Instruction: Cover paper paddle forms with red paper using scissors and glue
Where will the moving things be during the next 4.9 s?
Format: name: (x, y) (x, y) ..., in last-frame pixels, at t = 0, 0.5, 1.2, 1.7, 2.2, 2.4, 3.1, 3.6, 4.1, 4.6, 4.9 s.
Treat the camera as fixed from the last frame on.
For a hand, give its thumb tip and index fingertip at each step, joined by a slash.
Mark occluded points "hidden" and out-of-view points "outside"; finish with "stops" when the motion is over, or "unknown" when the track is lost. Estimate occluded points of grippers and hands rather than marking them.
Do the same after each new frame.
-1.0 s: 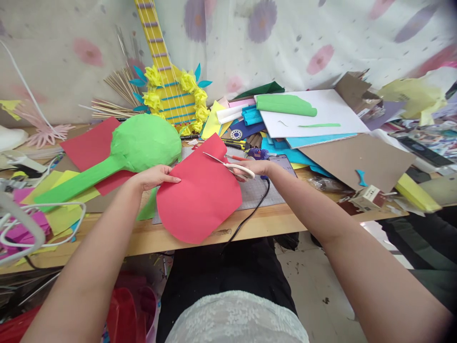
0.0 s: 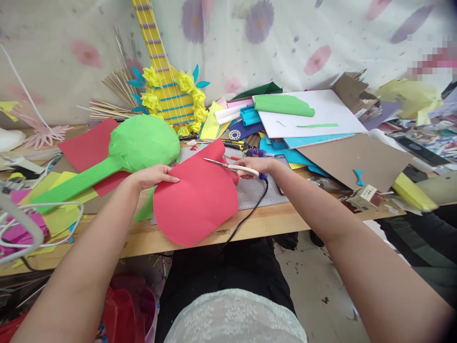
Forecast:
left hand: (183, 183)/(183, 182) (182, 179)/(183, 181) (185, 178)/(186, 180) (185, 176)/(184, 180) (186, 174)/(184, 177) (186, 174)/(184, 178) (190, 176)/(188, 178) (191, 176)/(189, 178) (196, 178)/(191, 179) stops
right hand: (234, 176)/(241, 176) (232, 176)/(235, 179) (229, 174)/(229, 174) (231, 176)/(232, 173) (232, 177)/(236, 175) (233, 177)/(237, 175) (230, 176)/(235, 176) (231, 176)/(236, 174) (227, 177)/(231, 175) (230, 178)/(235, 174) (229, 179)/(236, 175)

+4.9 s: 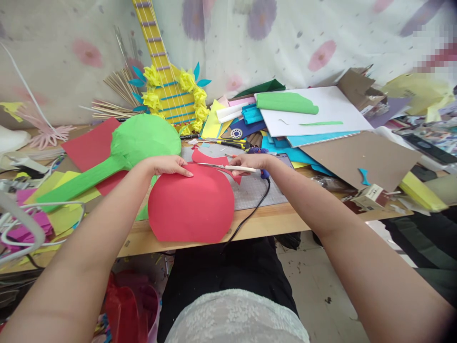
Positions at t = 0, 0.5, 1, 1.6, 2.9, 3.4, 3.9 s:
round red paper cutout: (191, 203) (191, 204) (190, 206) (189, 205) (171, 149) (195, 158) (206, 150)
white-handled scissors: (226, 167) (224, 168) (224, 168) (224, 164) (229, 157) (233, 158) (237, 133)
long red paper offcut: hidden hidden hidden hidden (214, 163) (223, 168) (236, 175)
left hand: (197, 179)/(192, 181) (198, 181)/(194, 181) (197, 183)/(195, 182) (194, 183)/(191, 181) (153, 154)/(150, 150) (176, 162)/(174, 160) (183, 160)/(182, 154)
right hand: (230, 178)/(237, 174) (226, 179)/(233, 174) (228, 181)/(233, 175) (222, 173)/(230, 174) (228, 161)/(232, 157) (223, 166)/(233, 155) (231, 149)/(236, 136)

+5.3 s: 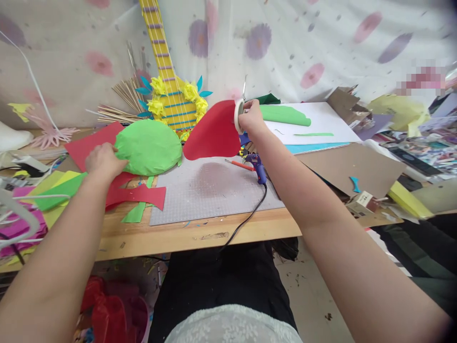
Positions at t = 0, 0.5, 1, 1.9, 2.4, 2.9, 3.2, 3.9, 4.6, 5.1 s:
round red paper cutout: (214, 131) (216, 164) (209, 169) (209, 169) (220, 168) (213, 132) (217, 170) (200, 177) (188, 184) (194, 189)
white-handled scissors: (241, 105) (228, 133) (222, 148) (236, 141) (241, 145) stops
green and white paper paddle: (137, 151) (130, 138) (128, 101) (151, 152) (163, 178) (170, 182) (175, 185) (175, 185) (228, 182) (230, 183)
left hand: (132, 162)/(116, 153) (121, 155)/(105, 139) (108, 124)/(95, 127) unknown
right hand: (233, 111)/(238, 106) (232, 143)/(232, 135) (227, 154)/(227, 151) (241, 144)/(241, 141) (229, 157)/(230, 150) (219, 124)/(215, 121) (186, 169)/(183, 164) (221, 162)/(221, 155) (231, 152)/(224, 155) (226, 159)/(222, 158)

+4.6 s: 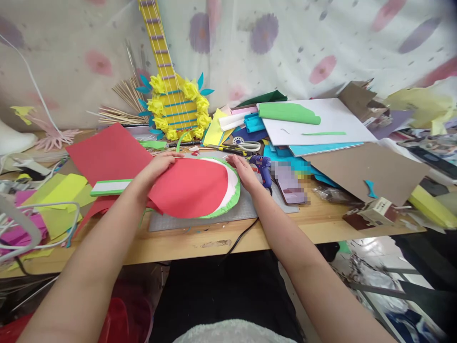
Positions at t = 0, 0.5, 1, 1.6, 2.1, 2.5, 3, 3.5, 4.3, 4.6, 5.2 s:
round red paper cutout: (189, 188) (195, 193) (207, 186) (205, 183) (206, 184) (204, 185) (205, 186) (206, 185) (207, 182) (205, 177) (196, 159)
green and white paper paddle: (230, 189) (233, 189) (172, 181) (164, 187) stops
left hand: (176, 163)/(185, 157) (201, 176)/(202, 167) (215, 174)/(212, 160) (210, 168)/(206, 157) (202, 166)/(196, 153) (202, 169)/(199, 159) (210, 174)/(199, 161) unknown
right hand: (233, 155)/(227, 157) (229, 162)/(225, 159) (239, 153)/(228, 151) (229, 164)/(228, 160) unknown

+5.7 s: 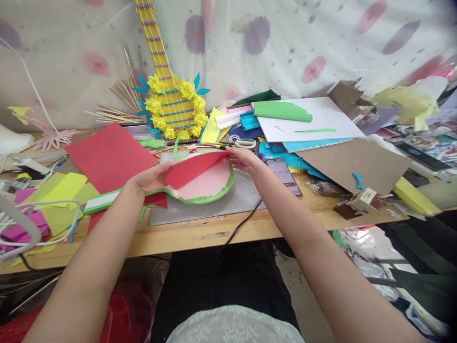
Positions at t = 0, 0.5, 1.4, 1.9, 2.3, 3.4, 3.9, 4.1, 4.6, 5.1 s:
round red paper cutout: (198, 168) (208, 164) (201, 176) (203, 177) (203, 176) hidden hidden (202, 178) (202, 178) hidden
green and white paper paddle: (191, 188) (174, 185) (166, 184) stops
left hand: (171, 157)/(187, 161) (166, 170)/(167, 165) (168, 163)/(173, 155) (174, 163)/(176, 157) (208, 174)/(197, 160) unknown
right hand: (226, 149)/(228, 153) (232, 149)/(232, 146) (224, 160)/(224, 155) (226, 159)/(227, 155) (224, 163)/(227, 161) (229, 162)/(225, 158) (226, 164)/(221, 157) (217, 154)/(212, 146) (203, 162)/(198, 154) (278, 156)/(274, 147)

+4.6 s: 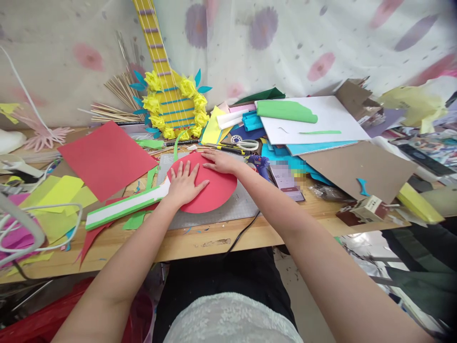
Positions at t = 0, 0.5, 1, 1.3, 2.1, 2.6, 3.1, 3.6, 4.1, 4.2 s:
round red paper cutout: (203, 182) hidden hidden hidden (202, 180) (192, 173) (159, 168) (159, 169) (155, 167) (156, 164)
purple hot glue gun: (262, 166) (262, 166) (259, 163) (264, 153) (266, 159) (257, 154) (235, 164) (214, 173) stops
right hand: (204, 166)/(199, 156) (282, 160)/(279, 151) (253, 169)/(255, 166) (257, 159)/(259, 162) (259, 164)/(258, 170) (247, 163)/(251, 160) (230, 174)/(238, 177) (211, 184)/(222, 184) (211, 190)/(225, 186) (210, 192)/(224, 187)

